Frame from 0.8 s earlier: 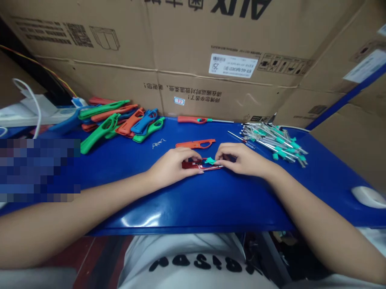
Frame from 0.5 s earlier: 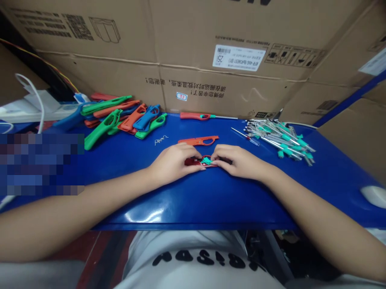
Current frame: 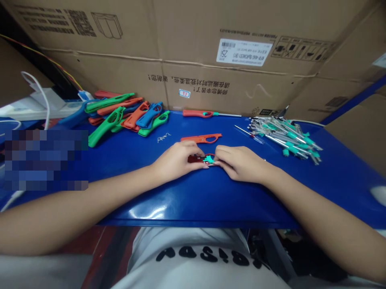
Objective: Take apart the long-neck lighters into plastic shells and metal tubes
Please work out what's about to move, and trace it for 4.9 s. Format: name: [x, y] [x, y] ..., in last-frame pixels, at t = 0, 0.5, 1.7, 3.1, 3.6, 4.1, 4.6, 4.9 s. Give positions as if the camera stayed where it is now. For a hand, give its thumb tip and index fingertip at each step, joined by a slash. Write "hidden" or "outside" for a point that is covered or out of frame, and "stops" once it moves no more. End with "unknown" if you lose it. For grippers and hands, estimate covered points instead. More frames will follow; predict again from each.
opened red long-neck lighter with metal tube: [209, 161] [208, 161] [212, 163] [218, 162] [218, 162] [217, 160] [212, 162] [206, 159]
small clear lighter fuel tank: hidden hidden hidden [276, 121] [283, 118] [220, 145] [195, 140] [191, 145]
left hand: [208, 167]/[205, 160] [208, 167]/[205, 158] [205, 159]/[211, 157] [201, 168]/[213, 162] [201, 167]/[214, 161] [210, 165]/[216, 141] [205, 145]/[203, 141] [204, 145]/[199, 150]
right hand: [216, 162]/[218, 165] [215, 163]/[216, 166] [219, 157]/[214, 145] [267, 122]/[270, 120] [273, 115]/[274, 116] [222, 147]/[222, 143] [212, 166]/[212, 157] [209, 164]/[208, 164]

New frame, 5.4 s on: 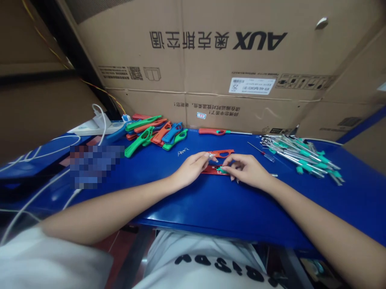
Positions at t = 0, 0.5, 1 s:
left hand: [213, 153]/[216, 162] [220, 164]/[217, 162] [221, 166]/[217, 162]

